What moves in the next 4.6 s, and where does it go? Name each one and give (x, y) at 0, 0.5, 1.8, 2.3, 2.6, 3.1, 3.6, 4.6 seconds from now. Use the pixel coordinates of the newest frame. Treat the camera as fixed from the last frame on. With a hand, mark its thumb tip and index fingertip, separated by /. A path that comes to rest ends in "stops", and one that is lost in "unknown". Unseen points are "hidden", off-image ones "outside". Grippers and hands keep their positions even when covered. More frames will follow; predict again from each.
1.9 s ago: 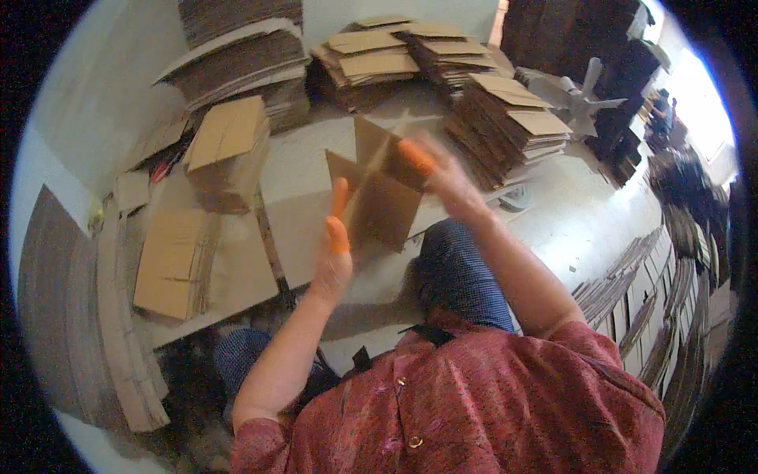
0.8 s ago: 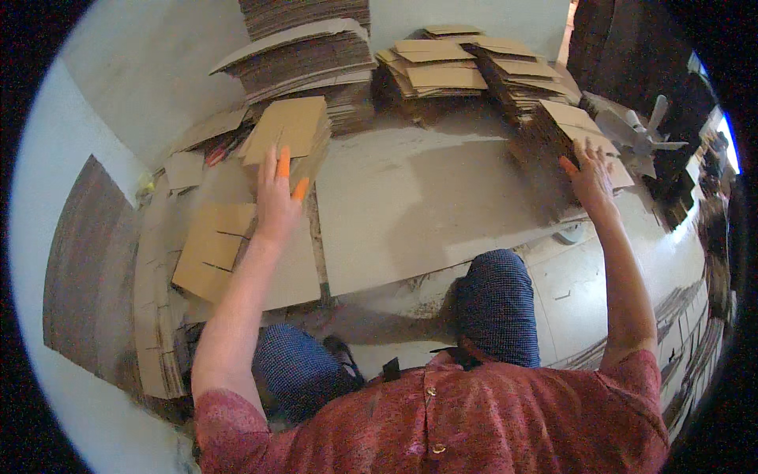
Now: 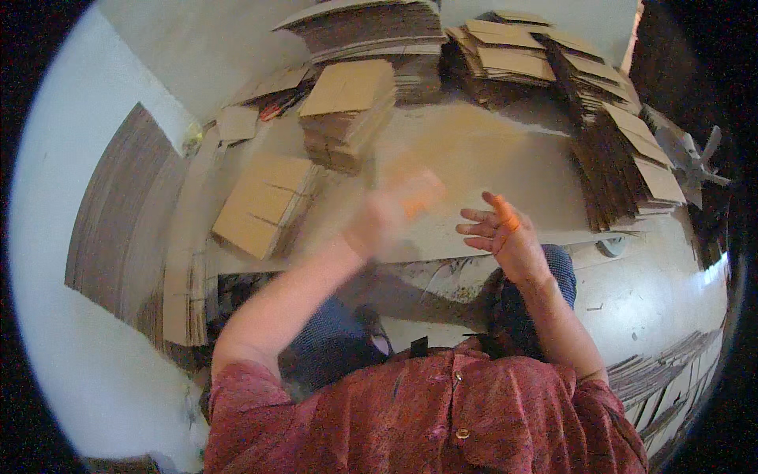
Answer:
single-slot cardboard sheet: (456, 154) (473, 206) (465, 177) (477, 162) (481, 167) (481, 167) (481, 167) hidden
two-slot cardboard sheet: (263, 204) (259, 202) (412, 231) (443, 188) (450, 189) (450, 189) (450, 189) (450, 223)
single-slot cardboard sheet: (347, 88) (347, 88) (347, 88) (347, 88) (346, 82) (350, 75) (441, 96) (489, 173)
left hand: (412, 201)/(426, 183) (285, 210)/(272, 210) (434, 185)/(428, 193) (356, 112)/(342, 86) (355, 105)/(347, 95) (347, 95)/(346, 90) (428, 158)/(430, 121) (437, 228)/(436, 218)
right hand: (495, 205)/(479, 204) (488, 233)/(490, 226) (475, 210)/(478, 213) (485, 191)/(493, 194) (528, 174)/(535, 161) (539, 154)/(530, 134) (507, 121)/(485, 119) (498, 222)/(493, 217)

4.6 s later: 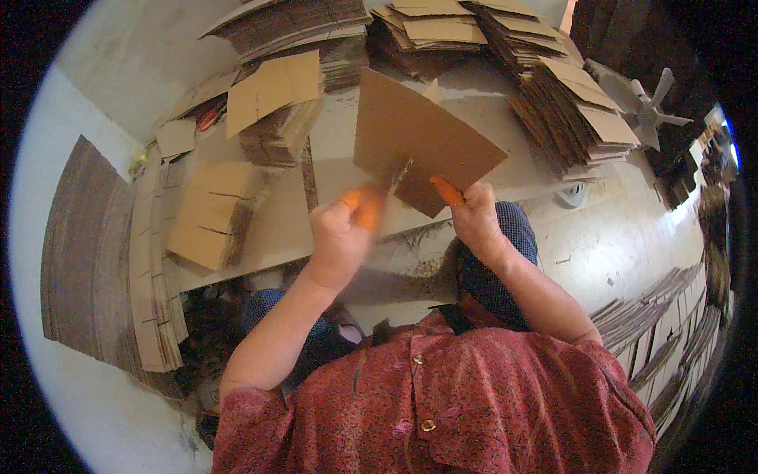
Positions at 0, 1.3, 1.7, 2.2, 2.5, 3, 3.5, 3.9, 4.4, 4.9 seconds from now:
single-slot cardboard sheet: hidden (493, 91) (592, 99) hidden hidden hidden hidden hidden hidden hidden
two-slot cardboard sheet: (388, 196) (499, 88) (593, 98) (580, 90) stops
single-slot cardboard sheet: (420, 140) (502, 87) (593, 98) hidden hidden hidden hidden hidden hidden hidden
single-slot cardboard sheet: (275, 90) (275, 90) (283, 79) (333, 100) (405, 152) (362, 158) (374, 164) (401, 139) hidden hidden
two-slot cardboard sheet: (211, 213) (211, 213) (211, 213) (211, 213) (211, 213) (204, 201) (323, 212) (388, 167) (386, 179) (384, 194)
single-slot cardboard sheet: hidden hidden hidden (276, 88) (276, 88) (276, 88) (276, 88) (276, 84) (411, 92) (457, 93)
left hand: (375, 202)/(372, 193) (448, 198)/(434, 147) (284, 115)/(264, 93) (312, 150)/(316, 129) (283, 213)/(253, 188) (214, 207)/(213, 206) (327, 182)/(325, 162) (290, 115)/(279, 89) (389, 173)/(388, 135) (369, 222)/(370, 205)
right hand: (438, 187)/(432, 183) (539, 157)/(533, 120) (588, 108)/(582, 87) (468, 122)/(458, 118) (425, 174)/(423, 175) (394, 194)/(399, 196) (402, 190)/(419, 197) (420, 168)/(430, 168) (467, 88)/(448, 83) (474, 146)/(466, 131)

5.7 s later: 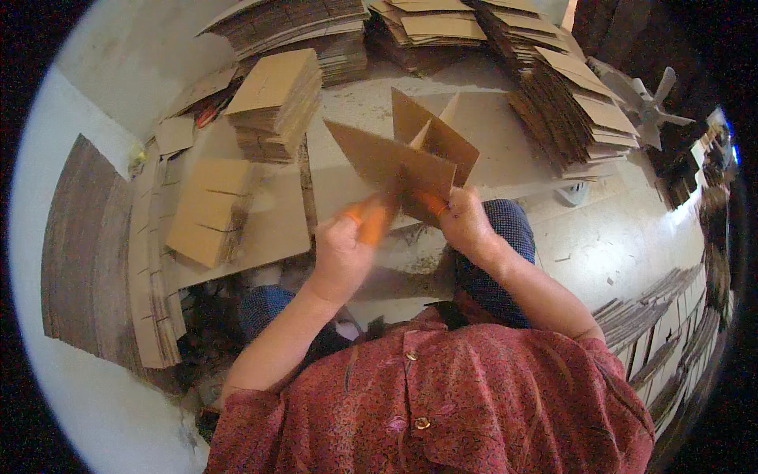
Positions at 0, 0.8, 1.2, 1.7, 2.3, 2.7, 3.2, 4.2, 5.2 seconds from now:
single-slot cardboard sheet: (435, 133) (444, 145) (594, 26) (585, 97) hidden hidden hidden hidden hidden
two-slot cardboard sheet: (409, 166) (460, 142) (594, 22) (586, 95) stops
single-slot cardboard sheet: (393, 166) (457, 142) (594, 22) (587, 95) hidden hidden hidden hidden hidden
single-slot cardboard sheet: (271, 81) (271, 81) (271, 81) (278, 78) (261, 70) (407, 145) (393, 168) (402, 151) hidden
two-slot cardboard sheet: (207, 211) (207, 211) (207, 211) (207, 211) (207, 211) (207, 211) (201, 207) (380, 192) hidden
single-slot cardboard sheet: hidden hidden hidden hidden (274, 83) (274, 83) (274, 83) (274, 83) (426, 93)
left hand: (380, 216)/(377, 209) (459, 229)/(457, 176) (312, 138)/(294, 104) (269, 105)/(270, 98) (256, 90)/(260, 81) (335, 220)/(313, 180) (221, 204)/(215, 209) (290, 131)/(271, 101) (397, 177)/(391, 119)
right hand: (426, 202)/(426, 200) (447, 193)/(439, 177) (615, 87)/(614, 47) (564, 107)/(569, 95) (428, 167)/(430, 153) (442, 167)/(432, 166) (429, 204)/(428, 194) (424, 180)/(434, 182) (463, 104)/(457, 91)

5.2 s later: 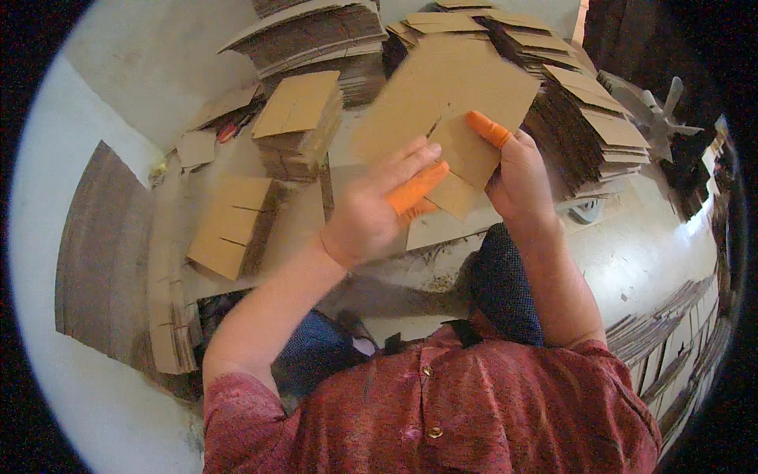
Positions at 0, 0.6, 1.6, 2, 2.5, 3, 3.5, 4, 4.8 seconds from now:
single-slot cardboard sheet: hidden hidden (459, 190) (574, 69) (593, 108) hidden hidden hidden hidden
two-slot cardboard sheet: hidden (410, 216) (457, 190) (570, 69) (593, 109) (600, 109) stops
single-slot cardboard sheet: (444, 118) (437, 157) (455, 189) (565, 68) (593, 108) hidden hidden hidden hidden
single-slot cardboard sheet: (296, 103) (296, 103) (296, 103) (296, 103) (296, 103) (297, 97) (428, 161) (401, 185) (423, 184)
two-slot cardboard sheet: (229, 225) (229, 225) (229, 225) (229, 225) (229, 225) (229, 225) (229, 225) (227, 222) (383, 215)
left hand: (417, 200)/(412, 146) (394, 231)/(393, 227) (450, 223)/(433, 182) (387, 202)/(371, 161) (299, 135)/(297, 116) (287, 119)/(289, 114) (314, 225)/(285, 198) (238, 215)/(236, 223) (352, 174)/(341, 158)
right hand: (479, 131)/(473, 118) (456, 194)/(447, 184) (461, 185)/(456, 172) (593, 130)/(589, 89) (576, 111)/(581, 99) (454, 185)/(458, 170) (441, 191)/(437, 185) (424, 217)/(429, 222) (436, 211)/(442, 215)

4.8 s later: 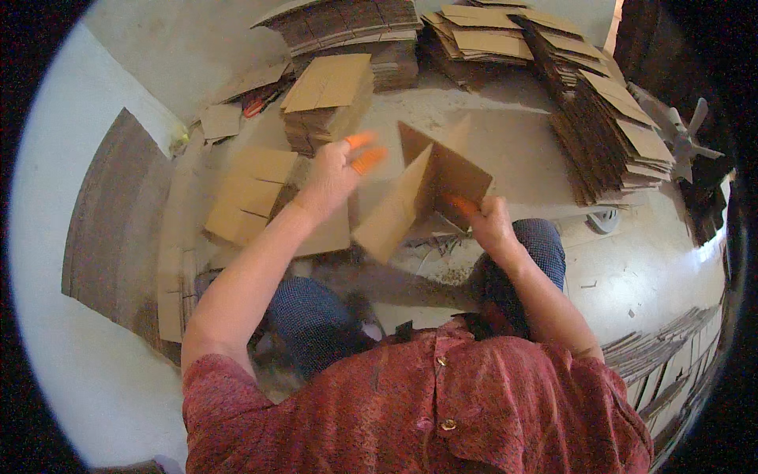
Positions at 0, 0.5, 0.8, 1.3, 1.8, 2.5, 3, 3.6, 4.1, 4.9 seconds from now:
single-slot cardboard sheet: (447, 172) (460, 153) (456, 151) (456, 151) (456, 151) (456, 151) (586, 72) (621, 109) hidden hidden
two-slot cardboard sheet: (405, 199) (423, 173) (419, 172) (420, 185) (421, 198) (447, 167) (571, 71) (622, 111) stops
single-slot cardboard sheet: (328, 82) (323, 77) (318, 73) (490, 94) (468, 126) (437, 190) (570, 71) (622, 111) hidden hidden
single-slot cardboard sheet: hidden hidden hidden (323, 87) (323, 87) (323, 87) (323, 87) (323, 85) (331, 73) (430, 170)
left hand: (377, 156)/(366, 139) (326, 100)/(323, 89) (304, 95)/(303, 88) (410, 182)/(406, 147) (406, 208)/(404, 194) (391, 184)/(404, 161) (459, 231)/(445, 182) (328, 118)/(324, 96) (319, 93)/(319, 81) (263, 194)/(258, 200)
right hand: (458, 201)/(463, 206) (482, 171)/(490, 152) (512, 156)/(515, 132) (515, 122)/(504, 110) (485, 180)/(483, 181) (508, 157)/(523, 138) (603, 153)/(606, 115) (599, 116)/(612, 102) (469, 171)/(471, 161) (450, 198)/(454, 192)

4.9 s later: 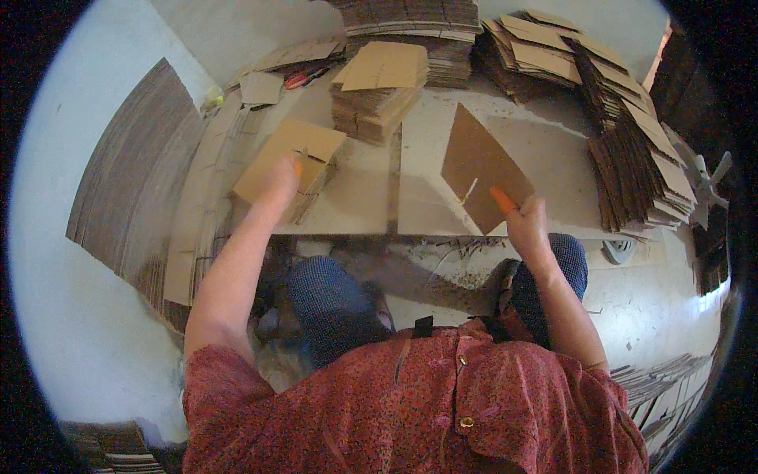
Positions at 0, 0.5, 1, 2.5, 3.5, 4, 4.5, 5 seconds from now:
single-slot cardboard sheet: (483, 169) (474, 145) (502, 160) (521, 124) (532, 161) (670, 153) hidden hidden
two-slot cardboard sheet: (289, 161) (407, 212) (476, 174) (494, 183) (559, 160) (673, 152) (666, 152) (666, 152)
single-slot cardboard sheet: (380, 65) (380, 65) (387, 64) (503, 154) (547, 160) (672, 152) hidden hidden
single-slot cardboard sheet: hidden hidden hidden (413, 58) (413, 58) (413, 58) (411, 51) (488, 144)
left hand: (305, 163)/(297, 169) (418, 173)/(409, 178) (399, 99)/(383, 74) (466, 195)/(466, 181) (540, 218)/(527, 164) (377, 99)/(383, 69) (376, 76)/(376, 75) (440, 211)/(451, 181)
right hand: (497, 201)/(500, 196) (485, 184)/(483, 176) (508, 179)/(516, 189) (514, 196)/(510, 195) (563, 194)/(557, 167) (659, 161)/(656, 151) (629, 148)/(638, 130) (511, 165)/(499, 165)

